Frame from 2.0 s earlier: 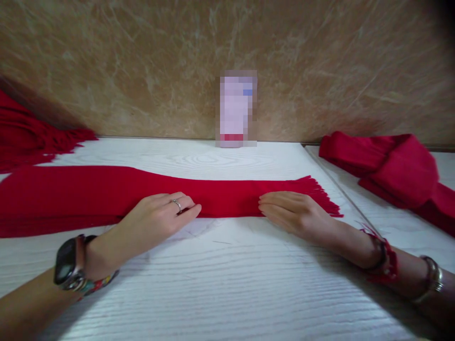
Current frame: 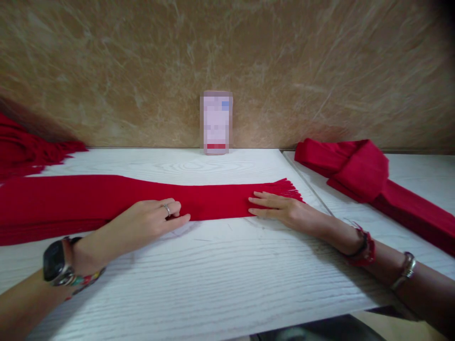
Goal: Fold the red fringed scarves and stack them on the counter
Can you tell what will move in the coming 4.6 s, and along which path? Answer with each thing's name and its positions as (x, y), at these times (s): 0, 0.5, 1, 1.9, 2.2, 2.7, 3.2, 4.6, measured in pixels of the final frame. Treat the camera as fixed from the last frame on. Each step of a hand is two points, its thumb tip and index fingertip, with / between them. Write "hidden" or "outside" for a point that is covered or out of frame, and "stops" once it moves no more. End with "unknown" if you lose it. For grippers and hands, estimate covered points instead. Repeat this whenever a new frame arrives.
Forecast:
red fringed scarf: (191, 201) (190, 204) (184, 198) (158, 203) (164, 209) (159, 211) (158, 210) (164, 207)
left hand: (170, 215)/(187, 219) (188, 227)/(201, 208) (187, 227)/(195, 211) (28, 181)/(28, 171) (29, 219)/(51, 198) (20, 226)/(48, 215) (27, 229)/(49, 225) (108, 231)/(119, 223)
right hand: (268, 214)/(248, 212) (241, 211)/(225, 193) (250, 204)/(244, 190) (143, 209)/(145, 182) (95, 227)/(83, 197) (112, 217)/(106, 214) (104, 230)/(101, 229) (156, 234)/(143, 230)

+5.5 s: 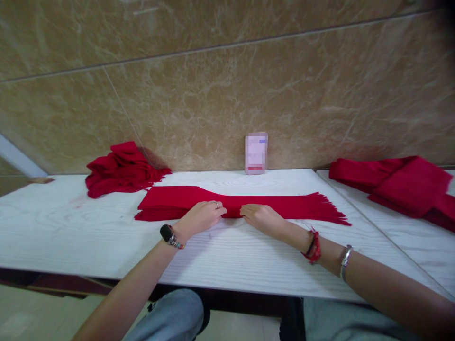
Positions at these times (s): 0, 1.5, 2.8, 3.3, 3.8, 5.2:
red fringed scarf: (232, 207) (236, 206) (234, 205) (234, 205) (235, 205) (223, 209)
left hand: (221, 216)/(225, 215) (241, 211)/(246, 202) (248, 214)/(253, 216) (252, 219)/(255, 222) (247, 212)/(248, 199) unknown
right hand: (245, 216)/(241, 218) (266, 214)/(260, 201) (282, 213)/(273, 213) (283, 220)/(274, 221) (265, 214)/(263, 198) (187, 219)/(184, 197)

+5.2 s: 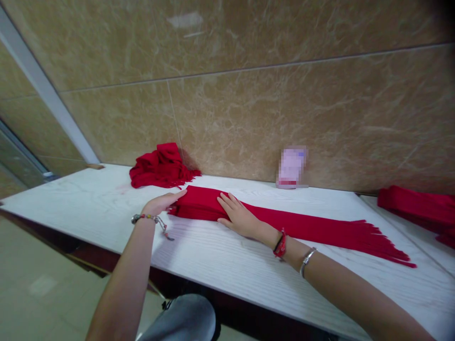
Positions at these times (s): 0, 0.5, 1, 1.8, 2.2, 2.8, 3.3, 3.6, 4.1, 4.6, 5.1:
red fringed scarf: (255, 217) (259, 218) (258, 217) (261, 216) (263, 215) (263, 213) (263, 213) (261, 212) (268, 211) (271, 211) (273, 214)
right hand: (218, 221)/(216, 199) (218, 221)/(217, 199) (218, 222)/(219, 198) (311, 235)/(300, 215) (329, 238)/(317, 217) (277, 221)/(269, 205) (342, 232)/(327, 217) (398, 238)/(383, 224) (363, 237)/(348, 233) (401, 244)/(375, 238) (403, 240)/(390, 241)

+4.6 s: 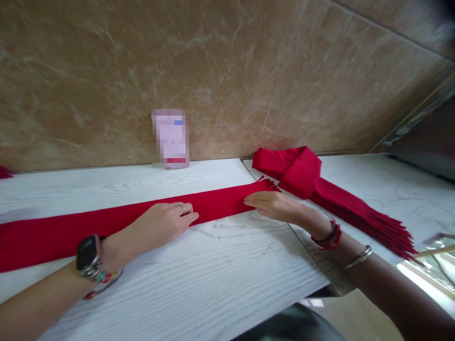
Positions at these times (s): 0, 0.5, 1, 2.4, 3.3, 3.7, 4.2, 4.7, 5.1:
red fringed scarf: (132, 221) (137, 224) (138, 220) (136, 222) (134, 223) (130, 225) (130, 228) (110, 236) (115, 233)
left hand: (187, 218)/(193, 220) (182, 221)/(190, 223) (189, 223)/(193, 226) (191, 229)/(193, 232) (200, 230)/(213, 214) (137, 241)/(150, 218) (125, 242)/(136, 217) outside/(5, 190) outside
right hand: (256, 207)/(243, 207) (258, 203)/(252, 206) (259, 210)/(255, 214) (259, 211)/(256, 213) (239, 201)/(236, 183) (197, 224)/(193, 204) (157, 247)/(152, 222) (121, 256)/(120, 228) (26, 266)/(31, 233)

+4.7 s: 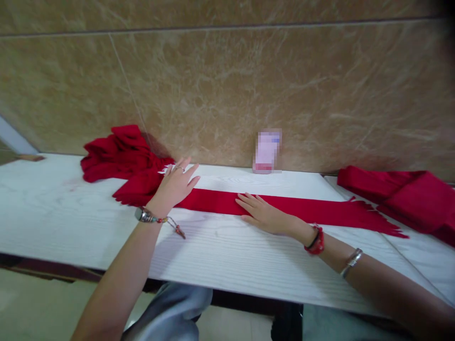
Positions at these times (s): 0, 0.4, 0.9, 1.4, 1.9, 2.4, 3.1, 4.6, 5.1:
left hand: (195, 177)/(196, 166) (151, 178)/(144, 172) (180, 205)/(184, 203) (170, 208)/(175, 212) (192, 202)/(196, 197) (204, 214)/(198, 193) (230, 212)/(233, 197) (254, 207)/(256, 196) (204, 183)/(202, 173)
right hand: (240, 217)/(234, 201) (199, 206)/(196, 191) (202, 209)/(198, 208) (203, 213)/(197, 213) (205, 218)/(199, 204) (226, 222)/(216, 211) (268, 214)/(264, 197) unknown

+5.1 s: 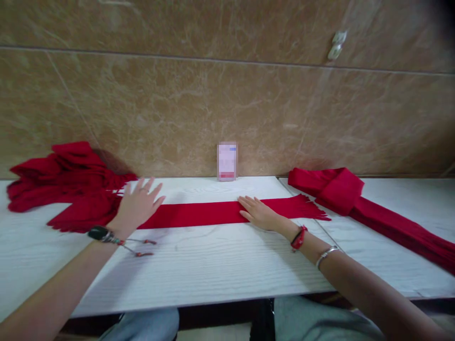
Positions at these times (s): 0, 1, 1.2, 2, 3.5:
red fringed scarf: (202, 214) (202, 216) (203, 214) (206, 216) (190, 221)
left hand: (167, 199)/(166, 189) (177, 218)/(182, 206) (176, 217)/(181, 205) (206, 224)/(211, 208) (33, 222)/(38, 214)
right hand: (242, 213)/(238, 201) (225, 216)/(219, 204) (261, 207)/(255, 199) (237, 217)/(233, 203) (76, 224)/(71, 224)

